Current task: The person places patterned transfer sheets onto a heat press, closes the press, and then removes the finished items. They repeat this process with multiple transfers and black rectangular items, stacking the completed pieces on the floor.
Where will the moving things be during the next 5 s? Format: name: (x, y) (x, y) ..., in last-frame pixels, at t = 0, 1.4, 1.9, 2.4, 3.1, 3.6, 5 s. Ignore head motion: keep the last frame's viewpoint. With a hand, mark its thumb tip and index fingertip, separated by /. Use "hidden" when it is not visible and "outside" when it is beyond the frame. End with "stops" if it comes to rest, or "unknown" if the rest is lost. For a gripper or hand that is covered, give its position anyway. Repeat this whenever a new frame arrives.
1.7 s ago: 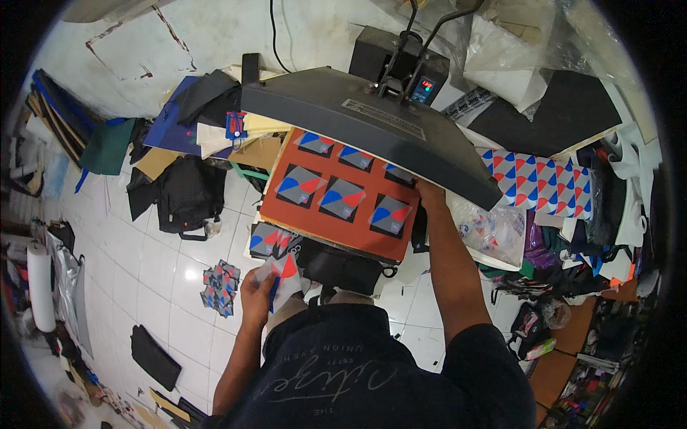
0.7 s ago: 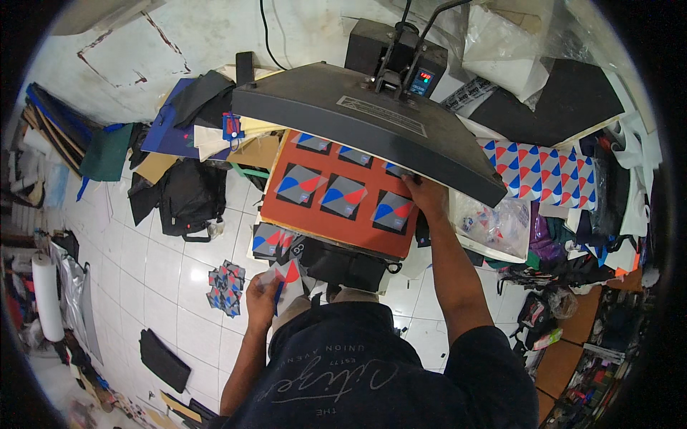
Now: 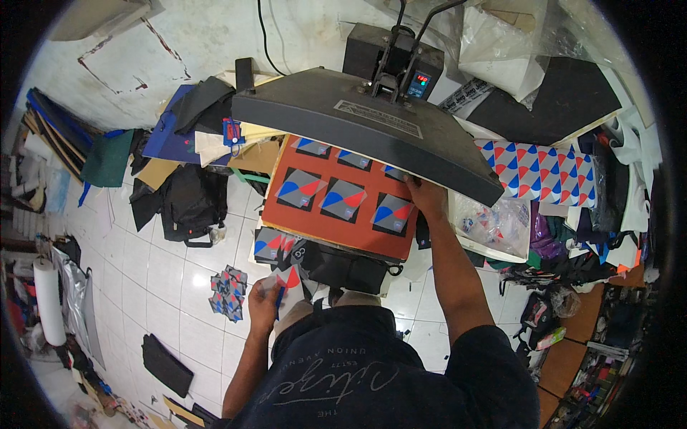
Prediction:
heat press lid with handle: (367, 123) (367, 123) (367, 123) (367, 123) (368, 124) (378, 134) (357, 177)
bunch of patterned transfer sheets: (284, 282) (296, 277) (368, 267) (507, 239) hidden hidden hidden
left hand: (279, 284)/(277, 281) (289, 281)/(288, 276) (336, 274)/(336, 263) (255, 297)/(254, 297) (275, 312)/(273, 310) (260, 322)/(261, 320) (375, 209)/(375, 198)
right hand: (407, 176)/(418, 166) (369, 225)/(375, 216) (382, 266)/(376, 261) (523, 240)/(523, 246) unknown

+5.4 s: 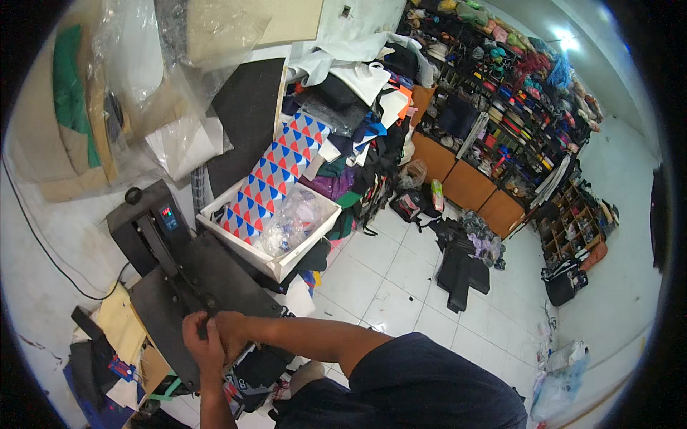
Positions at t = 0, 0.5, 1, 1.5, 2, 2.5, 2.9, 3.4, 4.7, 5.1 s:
heat press lid with handle: (204, 300) (207, 307) (201, 308) (196, 313) (201, 311) (202, 309) (200, 314) (199, 315) (206, 305) (208, 301)
left hand: (209, 325)/(204, 320) outside outside outside (284, 424)/(286, 427) (272, 422)/(274, 422) (220, 402)/(224, 397) (194, 404)/(204, 393) (200, 383)/(200, 368) (197, 381)/(199, 368)

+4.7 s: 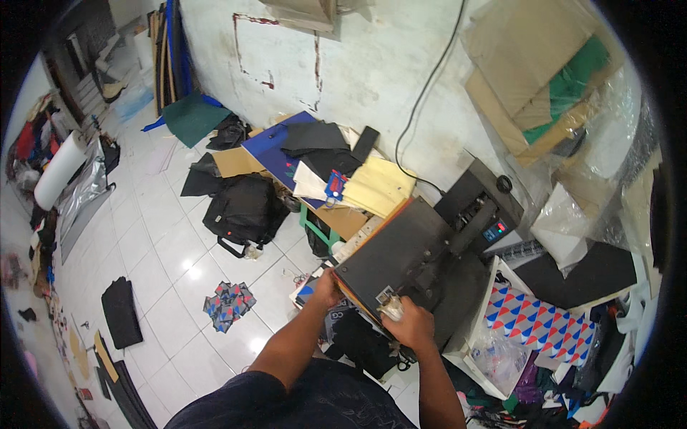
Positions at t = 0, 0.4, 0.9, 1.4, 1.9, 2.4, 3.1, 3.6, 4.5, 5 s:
heat press lid with handle: (413, 273) (415, 271) (409, 261) (412, 262) (405, 254) (404, 263) (407, 257) (460, 271) (483, 244) (464, 249)
left hand: (337, 267)/(352, 269) (337, 264)/(351, 267) (337, 268)/(349, 276) (343, 267)/(352, 274) (342, 270)/(351, 276) (352, 277)/(355, 274) (340, 266)/(339, 276) (334, 264)/(335, 271) (267, 326)/(266, 328) (352, 267)/(342, 251)
right hand: (386, 317)/(401, 308) (385, 318)/(403, 306) (385, 325)/(404, 314) (385, 327)/(403, 318) (385, 327)/(400, 319) (400, 332)/(411, 322) (448, 328)/(461, 306) (566, 167)/(581, 155) (589, 155)/(604, 134) (415, 334)/(417, 333)

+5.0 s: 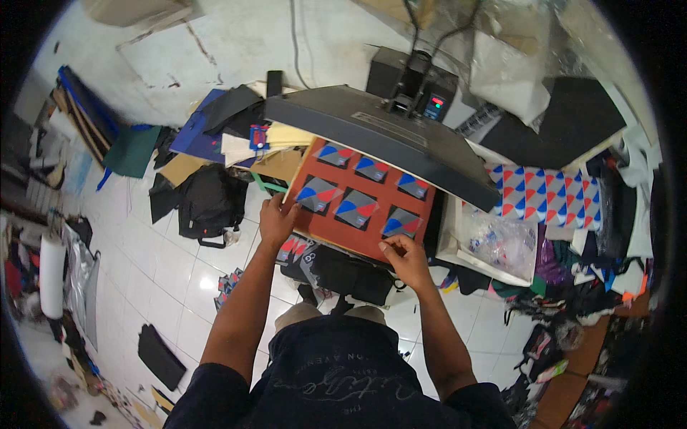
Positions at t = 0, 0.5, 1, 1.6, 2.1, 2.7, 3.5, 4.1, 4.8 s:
black patch with patterned transfer: (316, 195) (310, 196) (297, 192) (284, 217) (289, 219) hidden hidden hidden hidden
black patch with patterned transfer: (356, 209) (356, 209) (356, 209) (356, 206) (364, 205) (296, 217) hidden hidden hidden
black patch with patterned transfer: (401, 224) (399, 227) (411, 234) (288, 213) (292, 212) hidden hidden hidden hidden
black patch with patterned transfer: (335, 156) (335, 156) (335, 156) (335, 156) (335, 156) (336, 150) (292, 219) (294, 222) hidden
stack of patterned patches: hidden hidden hidden hidden hidden (331, 237) (316, 239) (303, 234) (314, 233)
left hand: (297, 206)/(282, 195) (301, 203)/(283, 189) (280, 202)/(276, 201) (268, 221)/(284, 224) (288, 224)/(294, 229) (278, 218)/(295, 224) (271, 219)/(292, 220) (271, 222)/(291, 223) (286, 225)/(293, 225)
right hand: (382, 247)/(386, 245) (400, 236)/(420, 237) (417, 244)/(425, 246) (339, 225)/(348, 213) (357, 229)/(356, 216) (343, 167)/(341, 163) (370, 171)/(369, 164) (377, 170)/(374, 160) (413, 190)/(414, 182)

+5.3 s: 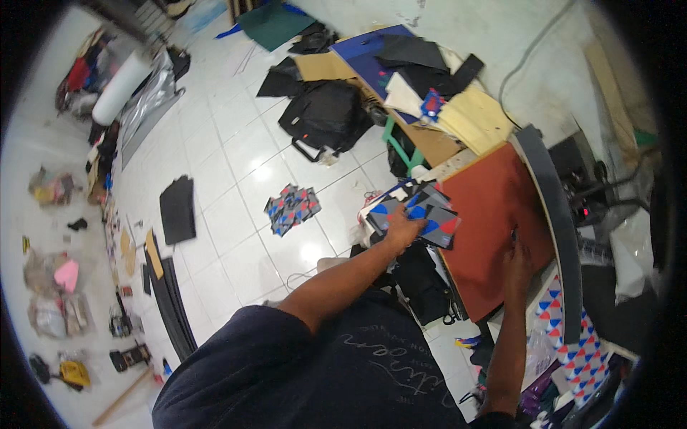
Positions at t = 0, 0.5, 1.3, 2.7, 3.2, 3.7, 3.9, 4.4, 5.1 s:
small scrap of transfer film: (514, 236) (437, 263) (363, 279) hidden hidden hidden hidden hidden hidden
stack of patterned patches: (427, 216) (450, 230) (295, 205) stops
left hand: (425, 222)/(410, 207) (434, 227)/(429, 218) (252, 220)/(247, 227) (348, 248)/(349, 245) (352, 287)/(347, 281) (339, 303)/(331, 291) (339, 293)/(332, 284) (336, 233)/(333, 227) (312, 225)/(309, 224)
right hand: (510, 251)/(512, 246) (437, 274)/(441, 268) (373, 271)/(377, 269) (416, 366)/(414, 365) (458, 348)/(459, 346) (411, 311)/(431, 298) (411, 305)/(432, 293) (420, 306)/(436, 298) (420, 306)/(431, 322)

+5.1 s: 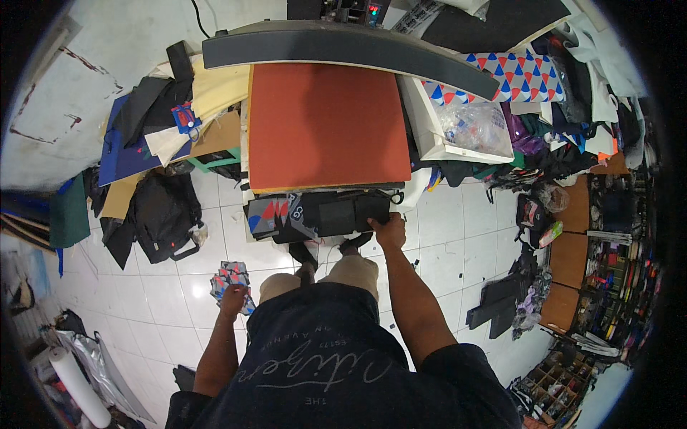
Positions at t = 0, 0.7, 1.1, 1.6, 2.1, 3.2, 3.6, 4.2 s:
stack of black rectangular pieces: (371, 211) (374, 213) (373, 213) (373, 212) (393, 218) (259, 224) (225, 217) (230, 232)
single black rectangular piece: hidden hidden hidden hidden hidden (289, 219) (293, 150) (295, 147)
left hand: (247, 288)/(245, 289) (246, 278)/(244, 279) (247, 282)/(244, 284) (243, 276)/(242, 276) (245, 272)/(242, 271) (270, 224)/(273, 213) (228, 222)/(229, 213) (235, 237)/(234, 226)
right hand: (370, 222)/(392, 217) (374, 222)/(392, 215) (375, 223)/(394, 214) (373, 221)/(389, 214) (390, 225)/(396, 222) (304, 217)/(310, 224) (307, 151)/(311, 156) (305, 148)/(317, 142)

